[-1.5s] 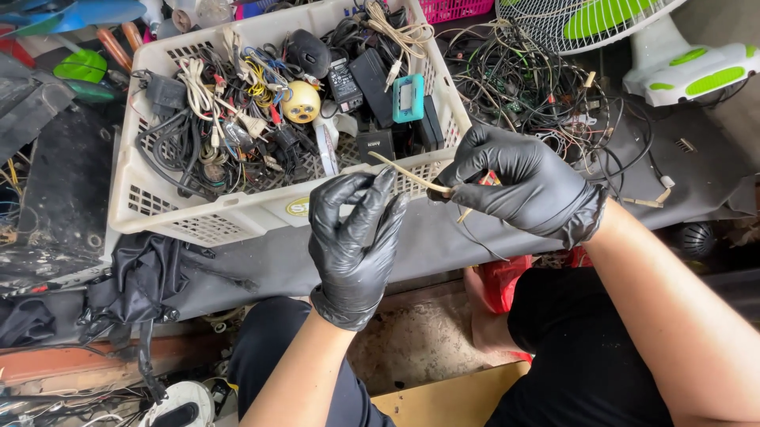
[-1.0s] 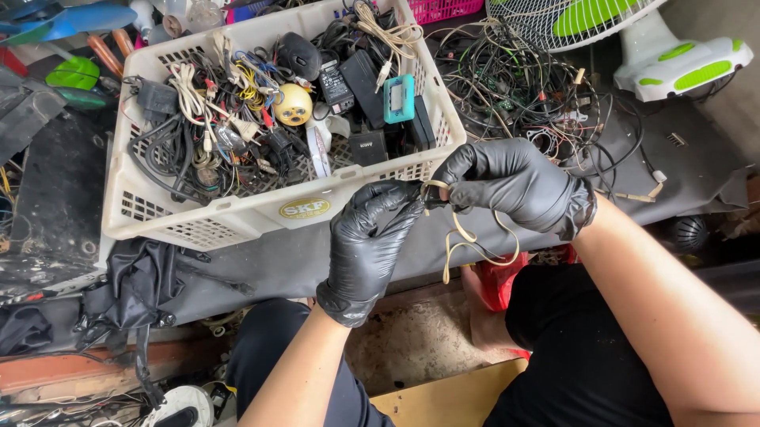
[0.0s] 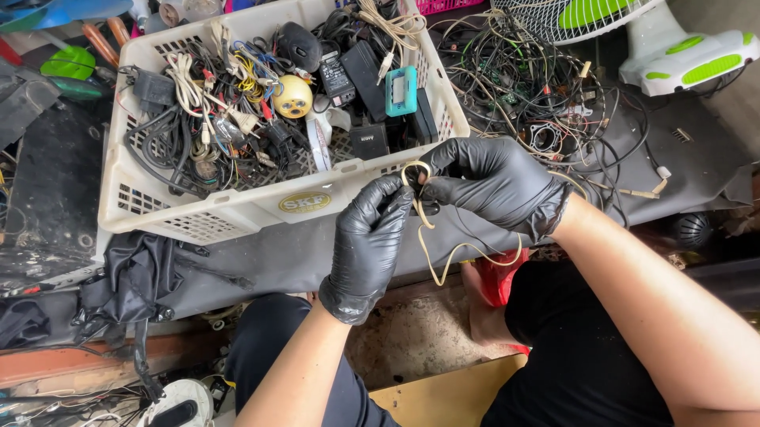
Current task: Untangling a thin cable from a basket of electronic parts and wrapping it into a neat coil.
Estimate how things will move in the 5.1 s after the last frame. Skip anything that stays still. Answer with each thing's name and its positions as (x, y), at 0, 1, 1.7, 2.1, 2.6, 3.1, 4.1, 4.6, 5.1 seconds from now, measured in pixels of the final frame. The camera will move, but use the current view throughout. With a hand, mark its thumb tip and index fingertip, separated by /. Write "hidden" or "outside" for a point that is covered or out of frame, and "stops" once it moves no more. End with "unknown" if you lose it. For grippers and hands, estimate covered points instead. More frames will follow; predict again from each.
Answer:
thin cream cable: (423, 217) (427, 221) (424, 221) (411, 225) (426, 216) (423, 200) (417, 204) (421, 202) (428, 204)
left hand: (409, 191)/(411, 178) (428, 201)/(421, 185) (432, 201)/(423, 182) (423, 202)/(421, 189) (431, 218)/(439, 215) (421, 208)/(430, 210) (430, 209)/(422, 191) (436, 207)/(432, 197) (451, 214)/(445, 202)
right hand: (417, 188)/(418, 178) (426, 203)/(432, 191) (426, 193)/(431, 178) (424, 183)/(417, 155) (434, 202)/(425, 178) (433, 184)/(426, 169) (421, 181)/(425, 170) (425, 180)/(429, 165) (427, 180)/(430, 171)

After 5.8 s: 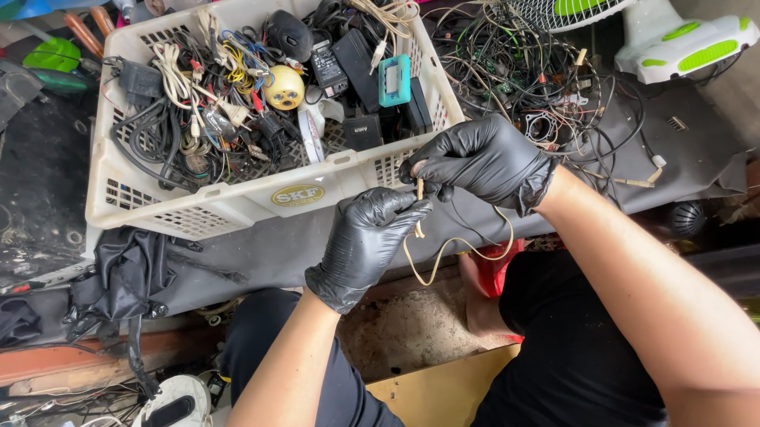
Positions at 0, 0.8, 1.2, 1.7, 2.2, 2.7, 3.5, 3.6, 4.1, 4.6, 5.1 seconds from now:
thin cream cable: (419, 193) (384, 192) (375, 195) (377, 214) (411, 189) (415, 190) (401, 194) (403, 188) (406, 180) (412, 208) (399, 170)
left hand: (436, 202)/(425, 193) (376, 173)/(370, 167) (356, 167)/(365, 168) (341, 165)/(353, 180) (405, 193)/(423, 188) (415, 195)/(425, 206) (402, 193)/(417, 208) (397, 197)/(416, 201) (396, 207)/(395, 199) (411, 200)/(409, 180) (398, 181)/(397, 190)
right hand: (411, 168)/(419, 162) (388, 210)/(386, 200) (390, 198)/(386, 196) (397, 221)/(396, 213) (423, 179)/(395, 159) (410, 183)/(399, 177) (415, 186)/(406, 182) (404, 175)/(395, 165) (422, 175)/(421, 173) (412, 175)/(404, 163) (399, 171)/(394, 150)

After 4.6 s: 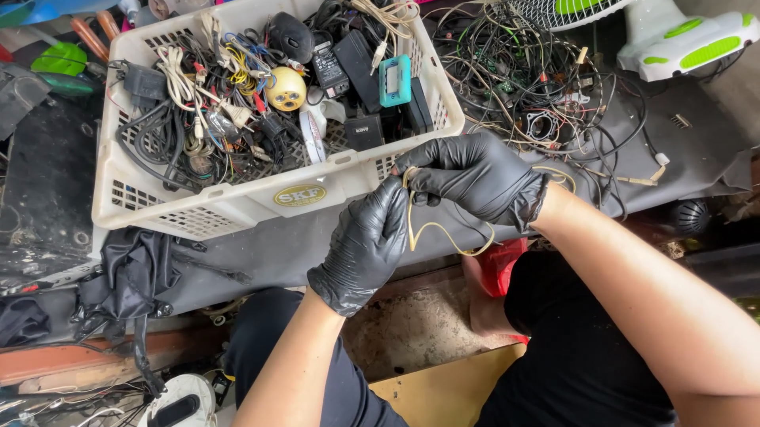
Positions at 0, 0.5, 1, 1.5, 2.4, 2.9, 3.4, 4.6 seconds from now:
thin cream cable: (411, 208) (398, 170) (370, 202) (381, 173) (408, 227) (424, 193) (392, 166) (400, 166)
left hand: (410, 200)/(408, 179) (397, 181)/(396, 190) (303, 164)/(322, 189) (359, 171)/(379, 187) (408, 201)/(428, 196) (429, 214)/(430, 208) (393, 185)/(394, 180) (401, 192)/(409, 187)
right hand: (411, 174)/(404, 163) (398, 171)/(393, 150) (388, 196)/(384, 181) (404, 195)/(406, 192) (404, 170)/(435, 176) (417, 157)/(436, 181) (404, 167)/(407, 156) (402, 162)/(413, 178)

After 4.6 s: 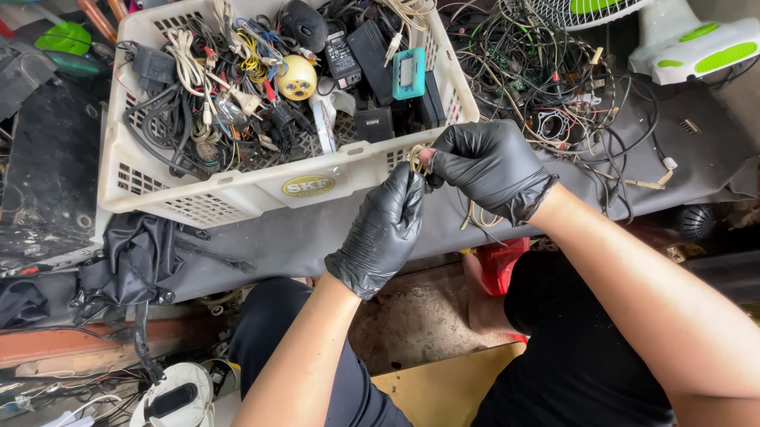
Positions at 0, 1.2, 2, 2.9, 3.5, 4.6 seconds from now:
thin cream cable: (416, 160) (394, 169) (403, 176) (409, 183) (396, 175) (362, 162)
left hand: (416, 186)/(423, 182) (435, 165)/(421, 165) (414, 169)/(413, 156) (426, 180)/(421, 163) (421, 165)/(410, 147) (356, 148)/(374, 168)
right hand: (418, 156)/(429, 172) (425, 164)/(421, 166) (417, 159)/(416, 182) (424, 178)/(432, 175) (426, 159)/(417, 168) (411, 185)/(400, 196)

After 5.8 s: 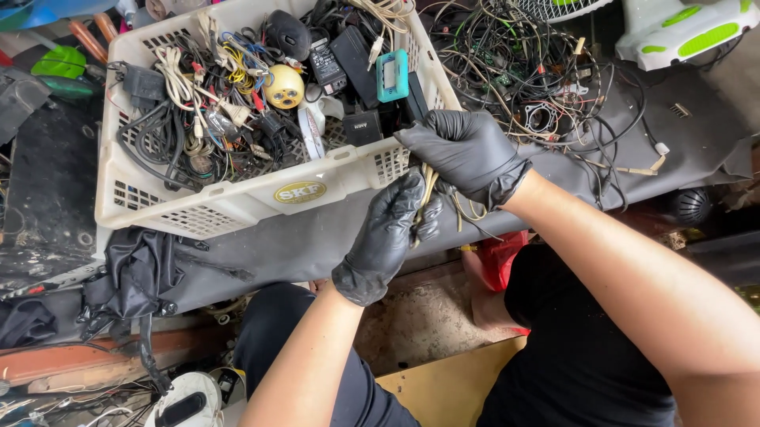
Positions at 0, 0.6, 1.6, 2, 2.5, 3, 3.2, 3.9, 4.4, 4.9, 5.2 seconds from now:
thin cream cable: (427, 190) (440, 179) (355, 163) (346, 154) (408, 158) (412, 173) (432, 201) (419, 161) (412, 156) (409, 158) (405, 153)
left hand: (421, 182)/(435, 188) (448, 199)/(450, 214) (366, 195)/(374, 182) (374, 194)/(371, 176) (402, 183)/(412, 194) (409, 181)/(420, 199) (418, 202)/(420, 208) (421, 195)/(422, 212) (405, 181)/(401, 170) (408, 175)/(422, 169) (410, 172)/(424, 171)
right hand: (401, 133)/(423, 159) (409, 134)/(423, 145) (405, 146)/(410, 173) (401, 213)/(405, 222) (413, 192)/(433, 187) (409, 178)/(430, 176) (420, 161)/(428, 145) (421, 141)/(423, 145) (423, 137)/(437, 147) (413, 138)/(419, 145) (410, 138)/(416, 142)

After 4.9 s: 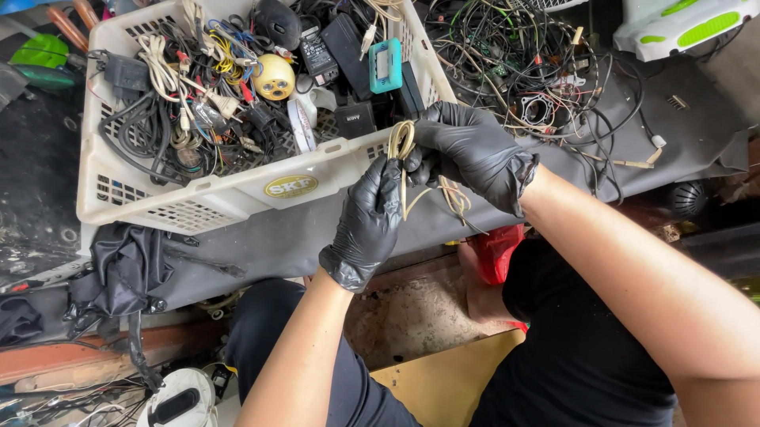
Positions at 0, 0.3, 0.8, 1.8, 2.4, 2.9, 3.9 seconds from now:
thin cream cable: (401, 149) (398, 145) (405, 160) (325, 146) (352, 143) (379, 139) (403, 171)
left hand: (400, 167)/(415, 161) (402, 164)/(417, 163) (403, 177)/(404, 187) (316, 151)/(341, 173) (344, 153)/(364, 174) (378, 166)/(386, 182) (410, 184)/(419, 191)
right hand: (405, 129)/(412, 136) (402, 129)/(409, 134) (401, 134)/(401, 132) (378, 203)/(374, 199) (387, 199)/(396, 195) (386, 169)/(404, 167) (401, 157)/(412, 161)

